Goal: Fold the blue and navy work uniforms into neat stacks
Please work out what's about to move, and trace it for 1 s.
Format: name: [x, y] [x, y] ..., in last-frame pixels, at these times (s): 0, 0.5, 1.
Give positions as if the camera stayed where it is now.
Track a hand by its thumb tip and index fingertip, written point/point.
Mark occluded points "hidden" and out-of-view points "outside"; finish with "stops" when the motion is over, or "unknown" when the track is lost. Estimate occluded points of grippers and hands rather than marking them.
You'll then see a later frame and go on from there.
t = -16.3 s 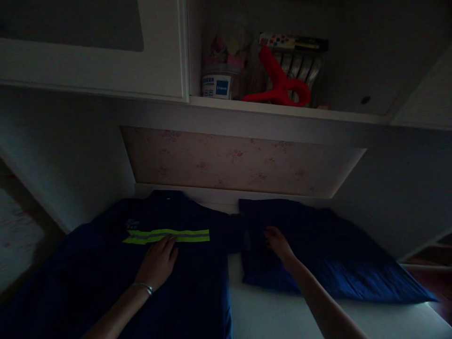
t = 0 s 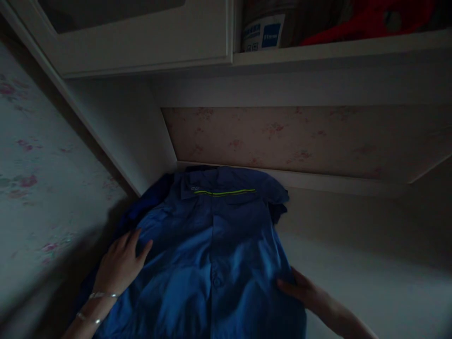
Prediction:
blue work shirt with thin yellow stripe: [212, 254] [202, 288] [198, 267]
left hand: [150, 245]/[141, 231] [84, 267]/[81, 270] [195, 292]/[198, 275]
right hand: [278, 280]/[270, 271] outside outside

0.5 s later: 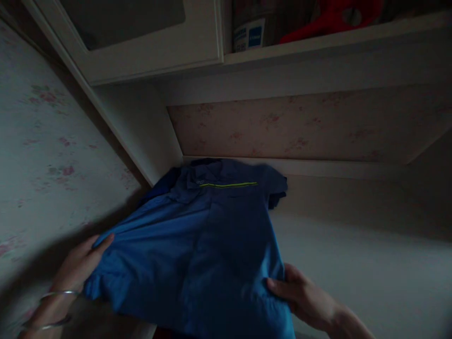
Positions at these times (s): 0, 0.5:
blue work shirt with thin yellow stripe: [208, 250] [205, 238]
left hand: [115, 235]/[112, 239] [204, 257]/[206, 246]
right hand: [265, 282]/[252, 284] [265, 305]/[268, 323]

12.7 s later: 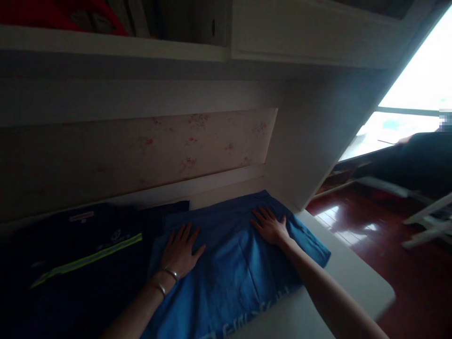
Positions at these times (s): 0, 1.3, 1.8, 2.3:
blue work shirt with white lettering: [233, 264] [238, 230] [241, 223] [237, 232]
left hand: [203, 246]/[199, 229] [205, 215]/[201, 208] [195, 228]/[193, 224] [193, 260]/[191, 248]
right hand: [252, 221]/[252, 210] [254, 195]/[255, 188] unknown

